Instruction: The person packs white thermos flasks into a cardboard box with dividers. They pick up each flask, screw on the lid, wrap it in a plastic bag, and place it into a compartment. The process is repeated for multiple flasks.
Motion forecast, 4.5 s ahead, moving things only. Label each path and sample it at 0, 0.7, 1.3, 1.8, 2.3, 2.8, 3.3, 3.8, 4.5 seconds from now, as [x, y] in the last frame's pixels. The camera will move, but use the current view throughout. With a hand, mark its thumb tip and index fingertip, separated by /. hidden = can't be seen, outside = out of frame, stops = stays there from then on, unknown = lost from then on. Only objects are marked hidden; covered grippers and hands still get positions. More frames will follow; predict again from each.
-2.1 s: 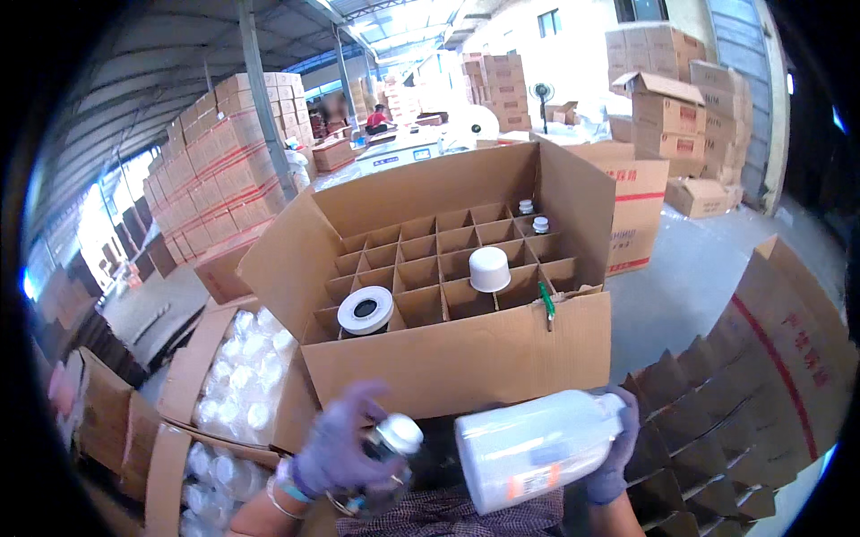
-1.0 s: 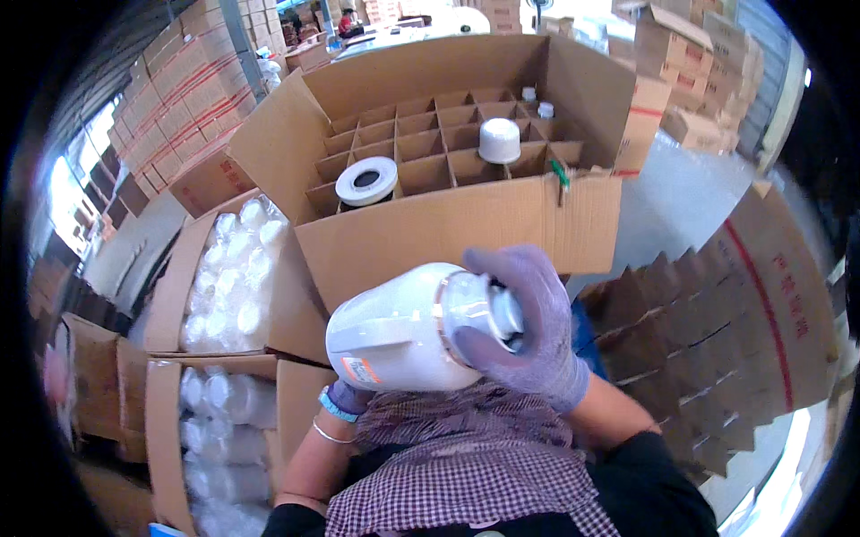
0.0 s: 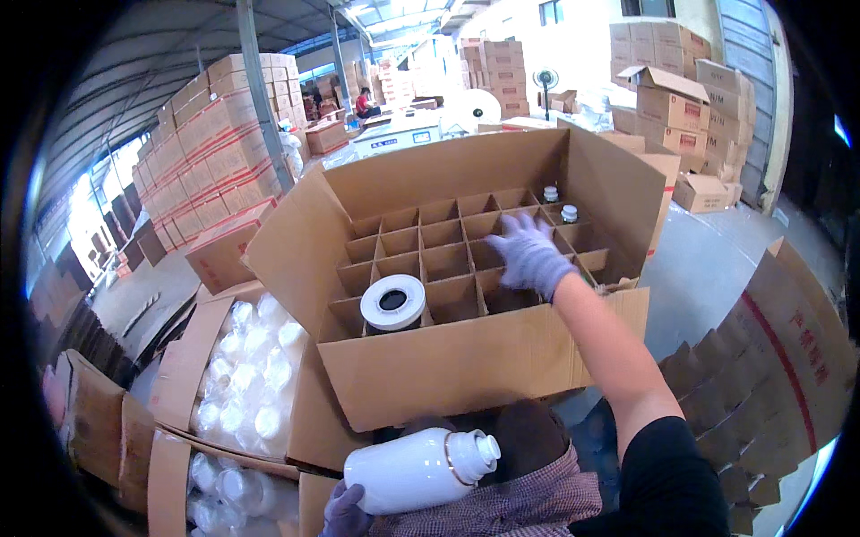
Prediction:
white thermos flask body: [410, 470] [436, 449] [470, 478] [473, 486] [473, 486] [470, 460] [479, 477] [473, 465] [481, 481]
silver glass liner with white stopper: [486, 448] [478, 459] [468, 471] [466, 477] [466, 477] hidden hidden hidden hidden
white cup lid: [528, 312] [521, 432] hidden hidden hidden [479, 515] [482, 517] [484, 519] hidden
white round flask base with black center: [392, 302] [392, 302] [388, 299] [428, 393] [467, 409] [460, 405] [469, 429] [461, 409] [485, 428]
left hand: [354, 487]/[364, 462] [401, 519]/[400, 482] [418, 320]/[394, 289] [422, 414]/[436, 387] [463, 470]/[450, 418] [445, 412]/[455, 404] [507, 467]/[488, 428] [432, 418]/[426, 408] [460, 496]/[439, 458]
right hand: [504, 273]/[489, 240] [521, 414]/[503, 408] [500, 442]/[487, 417] [436, 405]/[433, 355] [511, 385]/[502, 375] [482, 407]/[473, 402] [487, 401]/[469, 419] [481, 435]/[463, 417] [474, 410]/[470, 377]

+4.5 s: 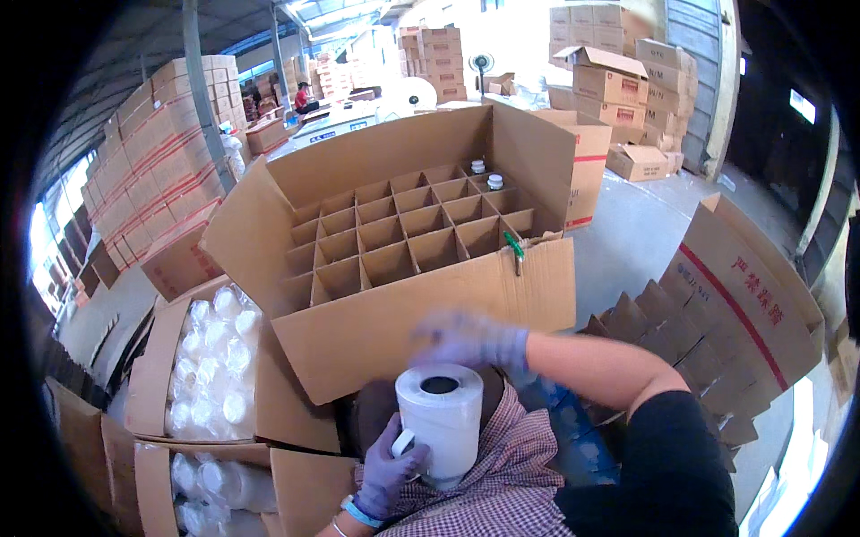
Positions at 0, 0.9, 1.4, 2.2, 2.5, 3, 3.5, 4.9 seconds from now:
white thermos flask body: [441, 432] [471, 474] [456, 461] [433, 412] [433, 412] [433, 412] [433, 412] [652, 364]
white round flask base with black center: [439, 384] [477, 456] [499, 427] [452, 345] [452, 345] hidden hidden hidden
green-handled metal tool: [513, 248] [456, 400] [490, 422] [544, 185] [508, 195] [514, 216] [522, 246] [522, 246]
clear plastic bag: hidden hidden hidden hidden [239, 516] [190, 367] [383, 309] [644, 340]
left hand: [422, 447]/[398, 415] [419, 454]/[453, 426] [434, 450]/[446, 414] [261, 520]/[239, 517] [233, 501]/[216, 502] [100, 358]/[109, 322] [383, 326]/[362, 282] [575, 453]/[584, 441]
right hand: [423, 361]/[417, 332] [511, 428]/[496, 435] [498, 434]/[495, 421] [542, 195]/[544, 187] [510, 199]/[512, 196] [459, 272]/[451, 225] [411, 309]/[405, 278] [651, 399]/[665, 384]

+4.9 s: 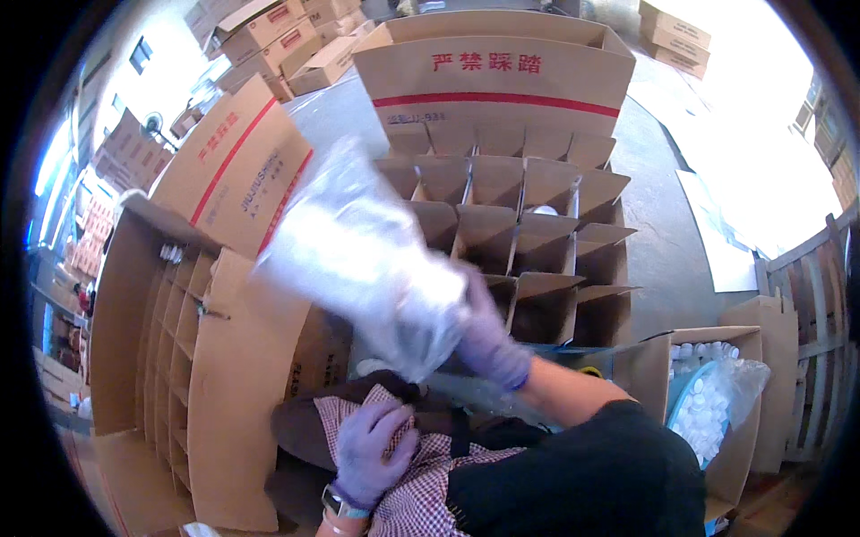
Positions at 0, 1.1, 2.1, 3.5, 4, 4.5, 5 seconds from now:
white thermos flask body: outside outside [356, 494] [279, 513] [285, 476] [305, 462] [336, 504]
white cup lid: outside outside [331, 468] [170, 331] stops
white round flask base with black center: hidden hidden hidden outside outside [172, 402] [172, 409]
silver glass liner with white stopper: [176, 254] [176, 254] [176, 254] [176, 254] [176, 254] [176, 254] [143, 259]
left hand: [405, 428]/[399, 413] outside outside outside outside/[230, 530] [191, 398]/[178, 407] [197, 245]/[184, 244]
right hand: [429, 303]/[437, 265] [184, 388]/[133, 300] [333, 511]/[277, 478] [240, 509]/[210, 503] [295, 480]/[244, 464] [317, 461]/[277, 430] [313, 449]/[285, 443]

